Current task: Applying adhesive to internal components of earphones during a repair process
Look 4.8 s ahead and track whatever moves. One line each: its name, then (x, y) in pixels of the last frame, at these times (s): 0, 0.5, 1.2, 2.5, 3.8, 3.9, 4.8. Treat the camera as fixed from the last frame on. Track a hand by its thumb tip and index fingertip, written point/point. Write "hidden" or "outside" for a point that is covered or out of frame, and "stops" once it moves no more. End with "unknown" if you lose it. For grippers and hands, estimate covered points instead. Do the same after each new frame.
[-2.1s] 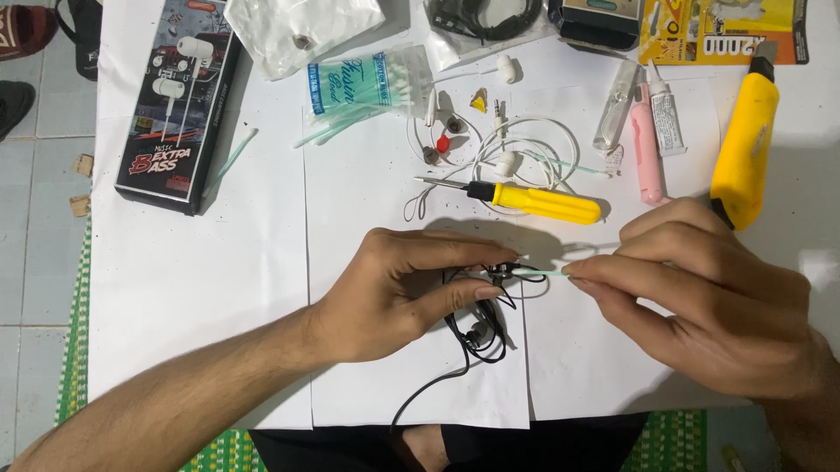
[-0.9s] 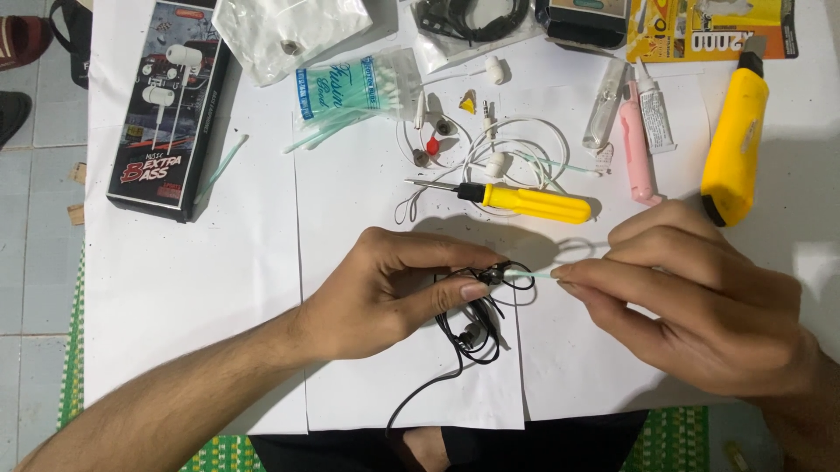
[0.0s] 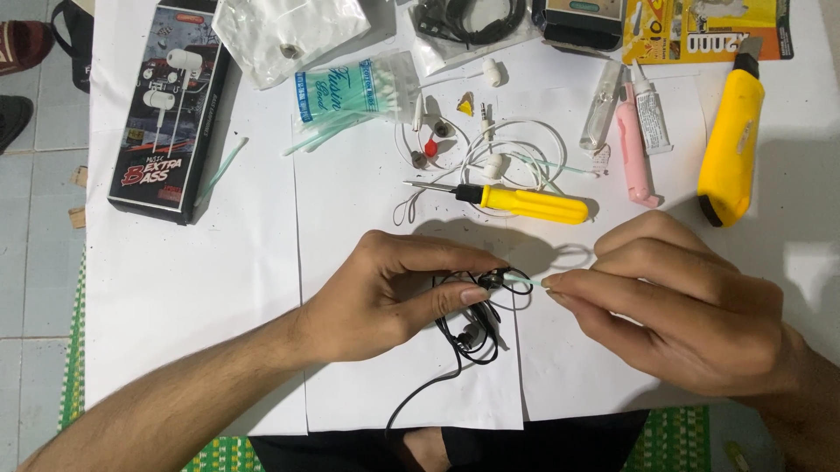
black wired earphones: (474, 319) (474, 319) (473, 321) (475, 321) (467, 319) (464, 316) (452, 335)
mint green cotton swab: (535, 282) (537, 285) (537, 280) (540, 291) (584, 245) (602, 234) (560, 251)
left hand: (474, 303)/(498, 271) (474, 301)/(498, 269) (476, 307)/(499, 274) (476, 307)/(498, 274) (470, 299)/(491, 265) (465, 290)/(486, 254) (458, 293)/(473, 250)
right hand: (568, 299)/(561, 279) (568, 304)/(565, 278) (570, 300)/(567, 277) (571, 306)/(568, 287) (615, 219)/(625, 225) (603, 221)/(612, 197) (571, 234)/(567, 210)

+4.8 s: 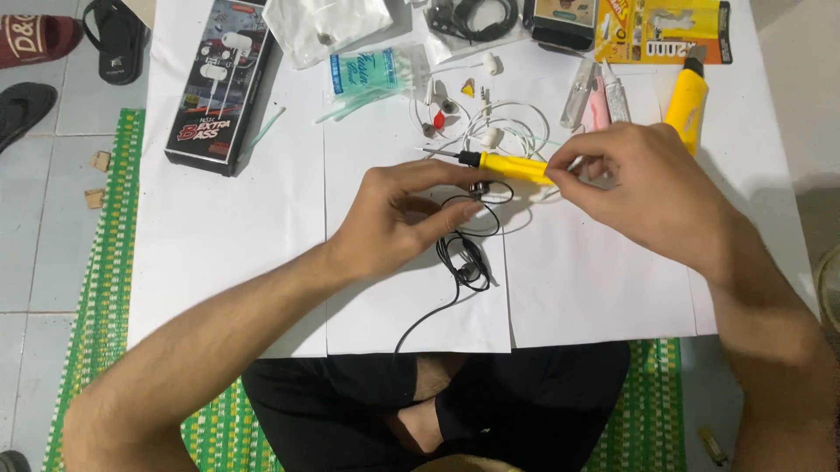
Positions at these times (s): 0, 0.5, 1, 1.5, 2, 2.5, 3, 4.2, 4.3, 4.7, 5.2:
mint green cotton swab: (556, 187) (523, 195) stops
plastic bag of cotton swabs: (375, 72) (375, 72) (375, 72) (375, 72) (375, 72) (375, 72) (381, 68) (470, 158) (471, 158) (483, 157) (485, 157)
left hand: (473, 215)/(486, 180) (474, 227)/(480, 191) (473, 225)/(480, 195) (467, 204)/(479, 162) (391, 109)/(399, 102) (414, 124)/(417, 129) (363, 87)/(372, 59) (470, 183)/(490, 167) (472, 185)/(489, 170) (472, 179)/(489, 152) (471, 183)/(481, 139)
right hand: (565, 184)/(562, 166) (559, 186)/(536, 157) (517, 203)/(509, 190) (530, 191)/(526, 176) (516, 199)/(515, 191) (538, 173)/(536, 163) (499, 210)/(498, 204) (519, 187)/(520, 158) (520, 188)/(519, 162) (534, 169)/(535, 155) (560, 159)/(560, 144)

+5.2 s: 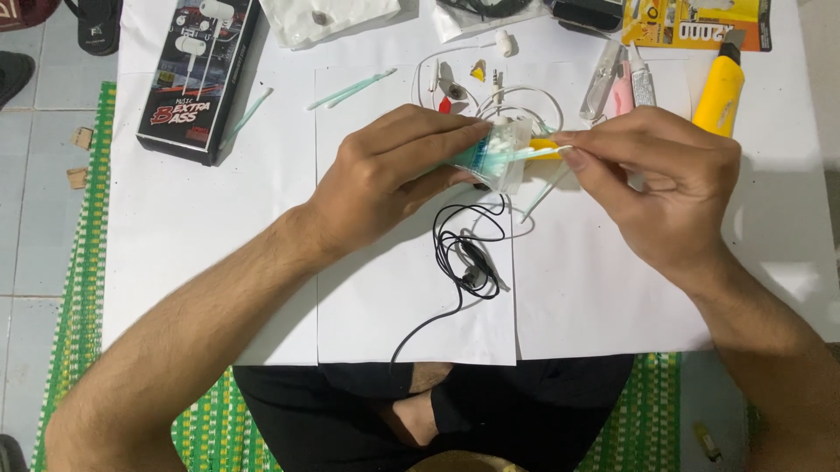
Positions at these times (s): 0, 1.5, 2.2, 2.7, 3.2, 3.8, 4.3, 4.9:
black wired earphones: (467, 254) (467, 254) (471, 259) (472, 264) (469, 267) (483, 274) (473, 272) (469, 278)
mint green cotton swab: (528, 155) (540, 189) (538, 187) (537, 192) (529, 201) (534, 208) (542, 213) (549, 205)
plastic bag of cotton swabs: (488, 152) (376, 56) stops
left hand: (473, 182)/(485, 134) (478, 201)/(482, 168) (477, 225)/(472, 195) (464, 237)/(470, 205) (460, 241)/(460, 217) (479, 250)/(490, 213) (478, 253)/(472, 221) (491, 234)/(494, 196)
right hand: (570, 156)/(570, 140) (568, 168)/(572, 160) (561, 173)/(562, 160) (551, 183)/(550, 174) (545, 197)/(544, 182) (570, 204)/(569, 183) (587, 193)/(589, 177) (595, 183)/(595, 166)

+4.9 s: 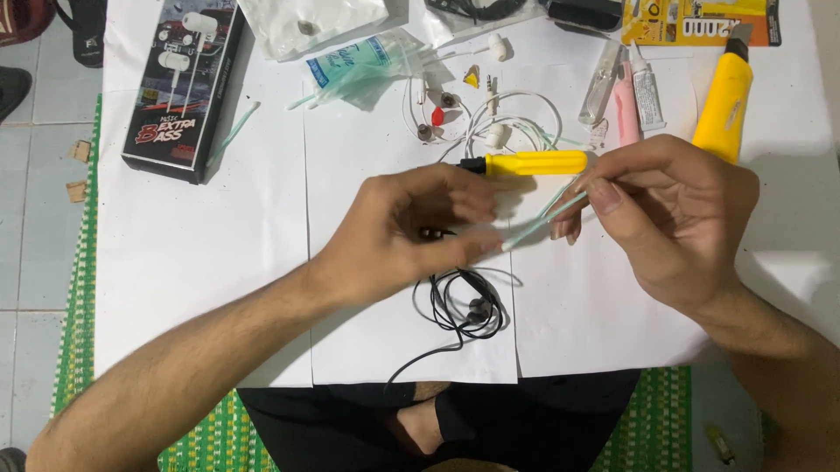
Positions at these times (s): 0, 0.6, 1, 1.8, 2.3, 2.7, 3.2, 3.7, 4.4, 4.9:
mint green cotton swab: (546, 220) (529, 204) (522, 208) (529, 207) (525, 218) (520, 233) (520, 235) (520, 237) (530, 227) (525, 230)
left hand: (485, 255)/(488, 213) (381, 231)/(393, 211) (412, 221)/(447, 183) (458, 248)/(469, 229) (461, 257)/(471, 238) (462, 251)/(471, 235) stops
right hand: (595, 197)/(593, 179) (563, 201)/(555, 183) (550, 209)/(541, 192) (574, 202)/(572, 185) (566, 208)/(573, 192) (537, 240)/(551, 220) (541, 243)/(541, 228) (543, 246)/(537, 228) (547, 237)/(554, 213) (542, 242)/(538, 217)

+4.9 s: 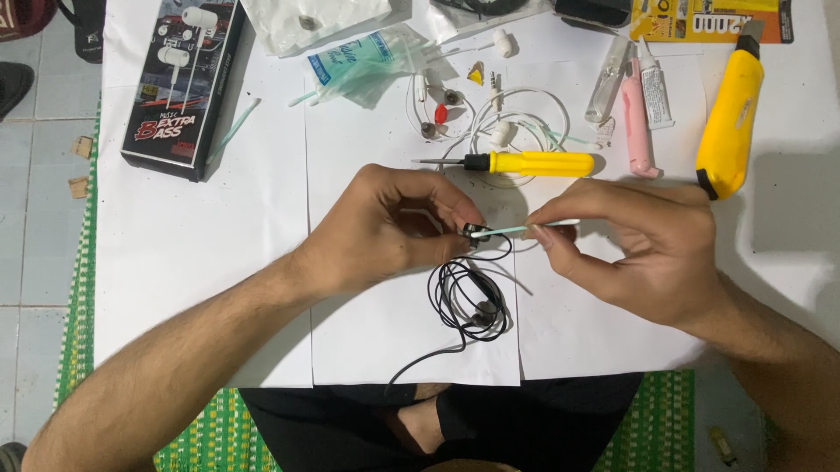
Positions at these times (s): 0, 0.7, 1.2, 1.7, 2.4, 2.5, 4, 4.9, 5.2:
mint green cotton swab: (525, 228) (513, 217) (509, 217) (523, 210) (688, 39) (682, 35) (611, 124) (598, 144) (595, 147)
small clear bottle: (604, 92) (604, 92) (604, 92) (604, 92) (604, 92) (604, 92) (518, 197) stops
translucent spray cap with tube: (618, 51) (618, 51) (618, 51) (618, 51) (618, 51) (618, 51) (523, 148) (513, 165) (512, 170)
left hand: (460, 254)/(474, 230) (455, 234)/(463, 206) (457, 240)/(468, 212) (454, 233)/(458, 209) (449, 239)/(464, 216) (453, 245)/(465, 216) (521, 182)/(518, 157) (524, 203)/(497, 180) (511, 211)/(516, 160)
right hand: (543, 240)/(539, 215) (552, 223)/(532, 208) (544, 224)/(527, 210) (559, 219)/(546, 202) (687, 69)/(680, 79) (690, 66)/(677, 87) (546, 221)/(588, 190) (528, 220)/(592, 195) (523, 221)/(580, 199)

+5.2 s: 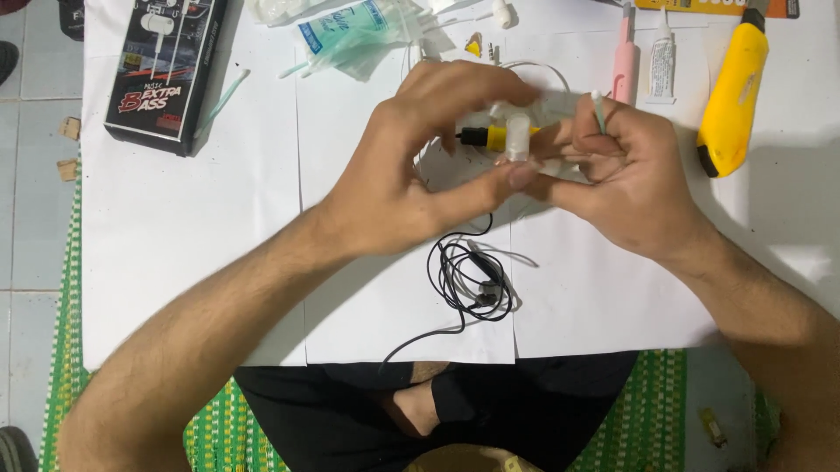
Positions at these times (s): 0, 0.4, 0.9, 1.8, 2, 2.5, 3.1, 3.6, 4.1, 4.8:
mint green cotton swab: (600, 114) (580, 127) (585, 131) (594, 130) (592, 131) (592, 135) (608, 116) (603, 130) (617, 78) (582, 157)
small clear bottle: (517, 164) (506, 169) (512, 169) (518, 167) (515, 169) (513, 169) (498, 156) (493, 157) (498, 164) (521, 196)
translucent spray cap with tube: (517, 135) (480, 91) (446, 66) (425, 39) (417, 45) (396, 59) (374, 75) stops
left hand: (516, 175)/(522, 123) (503, 122)/(480, 96) (468, 105)/(460, 81) (443, 70)/(420, 13) (371, 69)/(355, 7) (494, 182)/(490, 102) (498, 182)/(490, 148) (499, 185)/(490, 151) (499, 190)/(494, 156) (516, 221)/(513, 188)
right hand: (525, 192)/(584, 168) (522, 200)/(564, 173) (523, 200)/(546, 168) (526, 197)/(585, 177) (522, 198)/(581, 180) (526, 201)/(578, 182) (549, 174)/(555, 148) (597, 137)/(587, 153) (617, 113)/(601, 95) (567, 183)/(563, 161)

